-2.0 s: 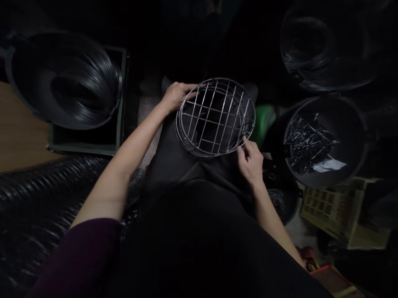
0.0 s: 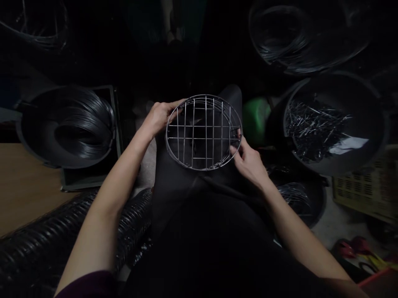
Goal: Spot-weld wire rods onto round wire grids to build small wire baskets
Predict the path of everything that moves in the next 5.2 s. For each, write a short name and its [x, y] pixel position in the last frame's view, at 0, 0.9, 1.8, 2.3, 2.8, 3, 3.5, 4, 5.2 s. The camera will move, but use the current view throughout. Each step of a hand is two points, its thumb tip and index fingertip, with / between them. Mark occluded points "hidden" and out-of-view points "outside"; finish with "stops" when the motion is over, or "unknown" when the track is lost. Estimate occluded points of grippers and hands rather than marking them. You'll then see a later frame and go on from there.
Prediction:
round wire grid basket: [204, 132] [203, 135] [205, 130] [193, 132] [202, 106] [208, 113] [201, 118] [203, 120] [183, 64]
short wire rod: hidden hidden hidden hidden hidden hidden [321, 96] [216, 128] [180, 54]
left hand: [185, 110]/[187, 101] [182, 112]/[186, 103] [184, 111]/[189, 102] [188, 104]/[186, 88] [189, 129]/[203, 73] [195, 130]/[210, 92] [192, 138]/[177, 98] [197, 135]/[200, 103] [171, 95]/[161, 46]
right hand: [230, 148]/[237, 128] [230, 147]/[234, 131] [202, 167]/[234, 143] [313, 119]/[303, 116] [302, 110]/[304, 106] [316, 102]/[309, 100] [303, 98]/[302, 99] [216, 131]/[212, 130] [190, 82]/[178, 79]

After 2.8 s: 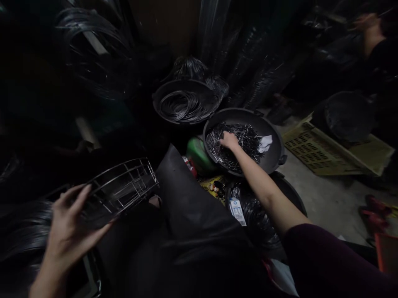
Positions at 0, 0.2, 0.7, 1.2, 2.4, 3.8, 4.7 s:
round wire grid basket: [118, 195] [136, 189] [135, 193] [138, 193] [97, 172] [83, 160] [93, 185]
short wire rod: hidden hidden [212, 137] [148, 196] [90, 170] [85, 156] hidden
left hand: [119, 213]/[98, 185] [134, 204]/[123, 180] [136, 211]/[105, 191] [140, 207]/[128, 183] [100, 191]/[76, 170] [83, 171]/[39, 148] [95, 201]/[63, 186]
right hand: [221, 139]/[222, 135] [224, 132]/[222, 131] [205, 142]/[206, 141] [148, 200]/[148, 197] [104, 182]/[96, 184] [88, 155]/[99, 151] [115, 197]/[124, 186]

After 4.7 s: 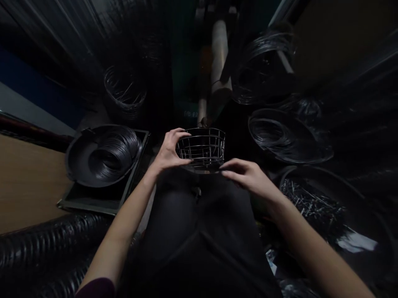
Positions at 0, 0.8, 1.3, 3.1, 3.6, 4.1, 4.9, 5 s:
short wire rod: [221, 169] [208, 138] [208, 134] hidden hidden hidden hidden hidden
left hand: [191, 160]/[188, 136] [200, 153]/[201, 133] [200, 150]/[198, 129] unknown
right hand: [221, 171]/[219, 166] [211, 153]/[204, 146] [209, 148]/[203, 142] [303, 200]/[300, 198] [304, 205]/[300, 200] unknown

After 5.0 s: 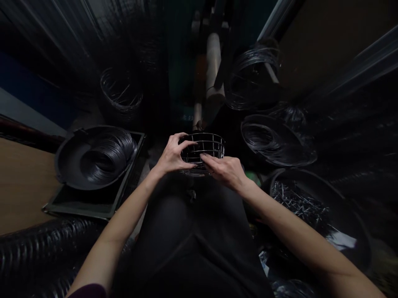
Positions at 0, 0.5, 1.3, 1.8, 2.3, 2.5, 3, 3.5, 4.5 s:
round wire grid basket: [202, 153] [203, 150] [197, 144] [198, 135] [196, 130] [189, 143] [194, 150] [201, 151] [198, 147]
short wire rod: [203, 147] [204, 144] [209, 139] [205, 128] hidden hidden hidden hidden hidden
short wire rod: hidden hidden hidden hidden hidden [231, 185] [195, 151] [202, 148] [206, 140]
left hand: [195, 165]/[195, 144] [197, 160]/[198, 139] [196, 148]/[194, 127] [194, 133]/[192, 111] [180, 145]/[165, 122] [179, 151]/[164, 125] [185, 159]/[184, 140] [195, 161]/[195, 141] [197, 148]/[193, 124]
right hand: [207, 163]/[199, 156] [211, 159]/[201, 153] [211, 142]/[212, 143] [209, 128]/[212, 129] [230, 193]/[229, 197] [229, 189]/[226, 183] [194, 153]/[195, 153] [207, 160]/[202, 156] [209, 145]/[206, 142]

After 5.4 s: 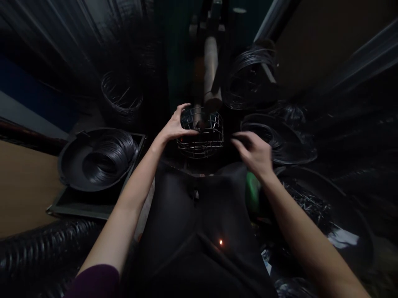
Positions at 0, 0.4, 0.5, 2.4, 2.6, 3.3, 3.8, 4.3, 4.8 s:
round wire grid basket: [200, 134] [199, 134] [198, 134] [208, 159] [208, 158] [202, 152] [202, 147] [199, 148] [197, 134]
short wire rod: hidden hidden hidden [258, 191] [239, 182] [202, 149] [203, 142] [204, 142] [204, 134]
left hand: [195, 137]/[188, 107] [183, 152]/[170, 126] [185, 150]/[172, 125] [198, 171]/[195, 145] [199, 171]/[200, 148] [194, 165]/[194, 145] [195, 155]/[195, 137] [194, 151]/[194, 129] [196, 139]/[191, 109]

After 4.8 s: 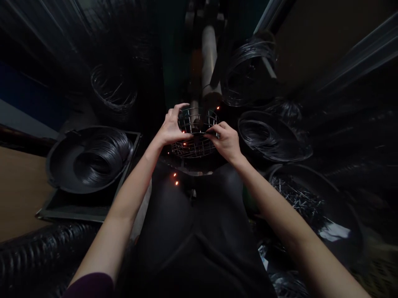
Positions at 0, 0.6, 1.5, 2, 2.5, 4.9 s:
round wire grid basket: [195, 132] [193, 129] [201, 151] [200, 147] [197, 147] hidden
short wire rod: hidden [231, 185] [201, 143] [201, 139] [201, 136] hidden
left hand: [194, 138]/[189, 106] [179, 145]/[164, 122] [193, 160]/[195, 140] [192, 154]/[195, 134] [193, 151]/[192, 130] unknown
right hand: [205, 134]/[206, 133] [231, 182]/[230, 189] [205, 160]/[198, 149] [208, 154]/[199, 147] [207, 147]/[200, 141] unknown

